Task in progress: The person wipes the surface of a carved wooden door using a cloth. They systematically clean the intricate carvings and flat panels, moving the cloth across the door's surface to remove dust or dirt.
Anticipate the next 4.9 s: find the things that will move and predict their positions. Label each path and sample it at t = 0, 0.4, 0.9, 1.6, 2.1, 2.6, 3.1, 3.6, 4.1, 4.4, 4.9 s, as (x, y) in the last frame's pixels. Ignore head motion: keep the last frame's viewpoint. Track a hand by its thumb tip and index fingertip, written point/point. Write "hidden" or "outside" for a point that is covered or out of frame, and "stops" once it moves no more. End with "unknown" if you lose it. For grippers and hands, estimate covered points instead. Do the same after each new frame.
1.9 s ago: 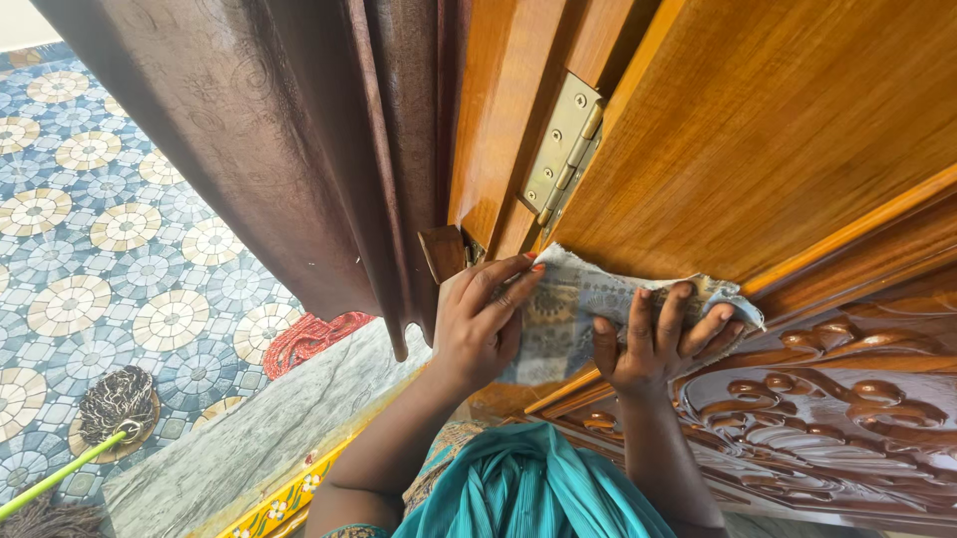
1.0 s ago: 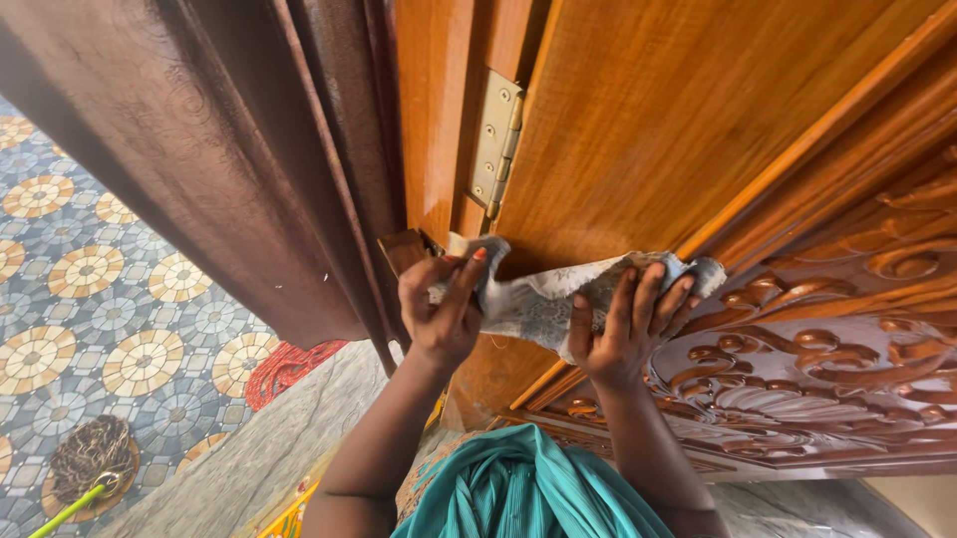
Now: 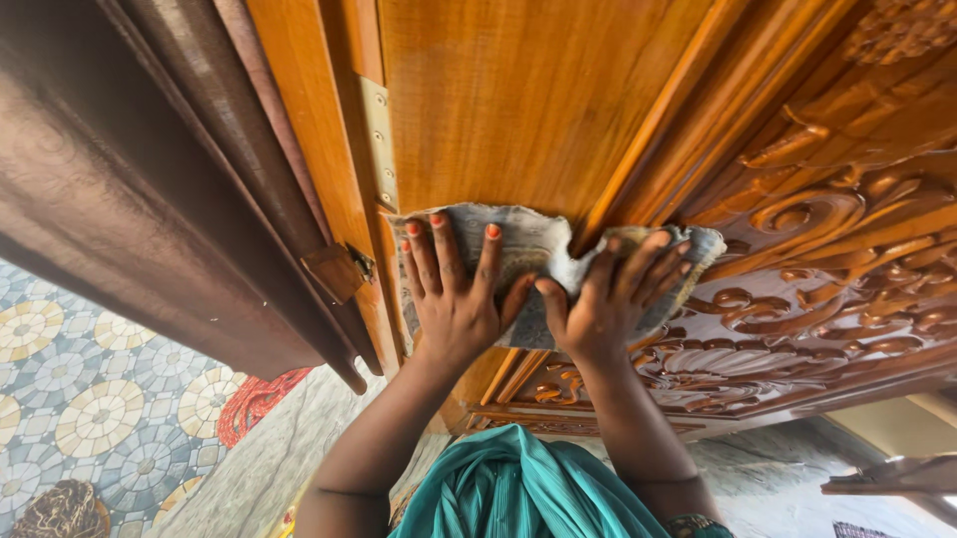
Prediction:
grey patterned cleaning cloth: (550, 273) (536, 298) (533, 302) (547, 287) (582, 282) (595, 279) (586, 290) (579, 295) (583, 302) stops
left hand: (527, 276)/(492, 227) (523, 300)/(488, 263) (524, 304)/(495, 269) (525, 290)/(480, 250) (556, 298)/(514, 248) (581, 307)/(532, 247) (574, 312)/(530, 253) (567, 319)/(531, 263) (568, 324)/(534, 270) (571, 324)/(540, 274) (587, 326)/(547, 271)
right hand: (544, 287)/(617, 237) (538, 302)/(589, 262) (547, 307)/(584, 267) (556, 294)/(637, 264) (594, 291)/(688, 256) (612, 294)/(706, 264) (610, 297)/(681, 270) (603, 306)/(669, 280) (600, 311)/(665, 285) (605, 311)/(668, 288) (608, 312)/(672, 282)

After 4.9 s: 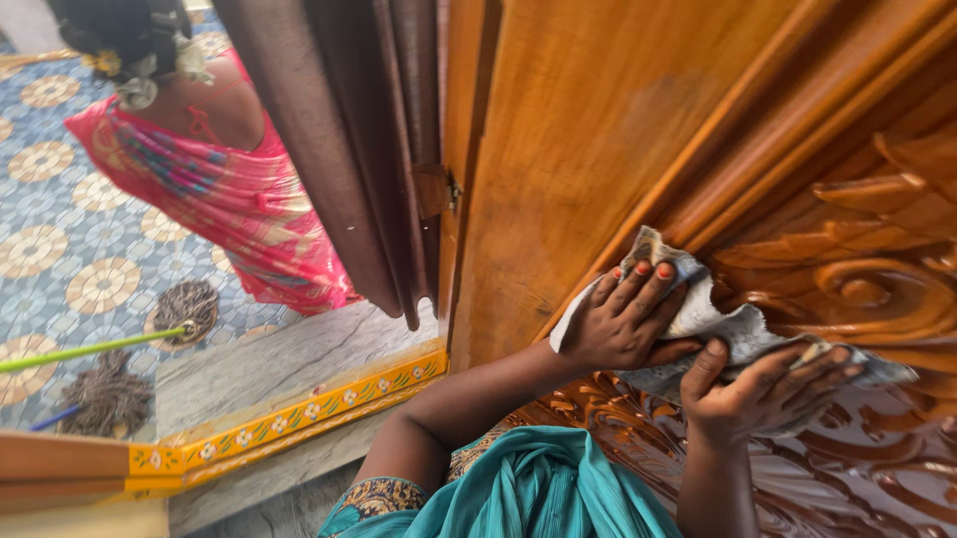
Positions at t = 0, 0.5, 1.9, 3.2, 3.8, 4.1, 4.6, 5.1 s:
grey patterned cleaning cloth: (710, 326) (720, 333) outside (748, 356) (605, 295) (599, 311) (648, 352) (754, 408)
left hand: (697, 347)/(683, 278) (715, 350)/(708, 287) outside (699, 364)/(689, 306) (585, 309)/(566, 257) (580, 319)/(564, 271) (637, 370)/(625, 315) (685, 411)/(725, 413)
right hand: (722, 345)/(813, 340) (733, 344)/(821, 338) outside (720, 348)/(853, 358) (593, 306)/(671, 296) (587, 317)/(667, 313) (658, 369)/(729, 370) (755, 420)/(879, 454)

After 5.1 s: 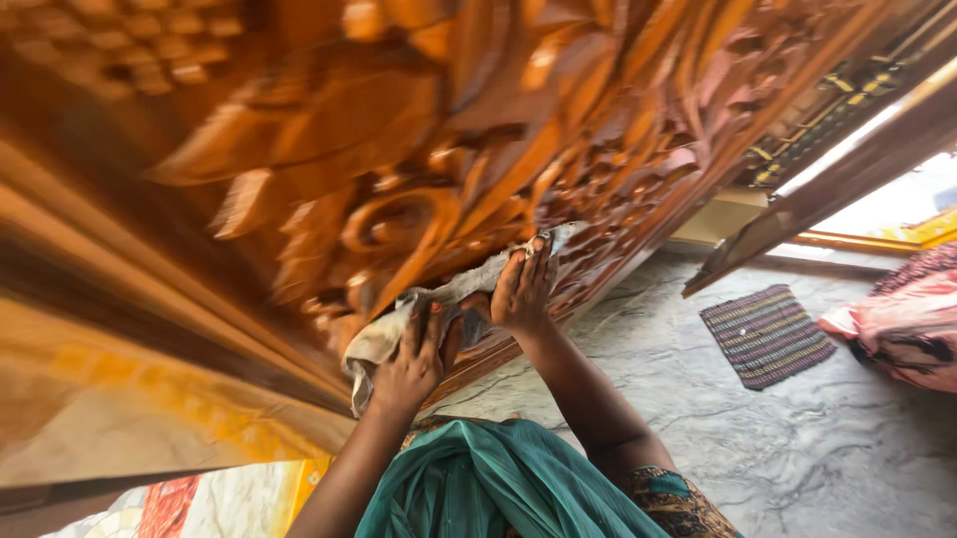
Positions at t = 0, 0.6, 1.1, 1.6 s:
grey patterned cleaning cloth: (456, 294) (591, 255) (628, 262) (598, 277)
left hand: (437, 337)/(452, 313) (566, 307)/(572, 275) (626, 302)/(630, 282) (598, 312)/(605, 288)
right hand: (462, 304)/(521, 252) (597, 265)/(662, 206) (613, 266)/(652, 216) (607, 273)/(642, 237)

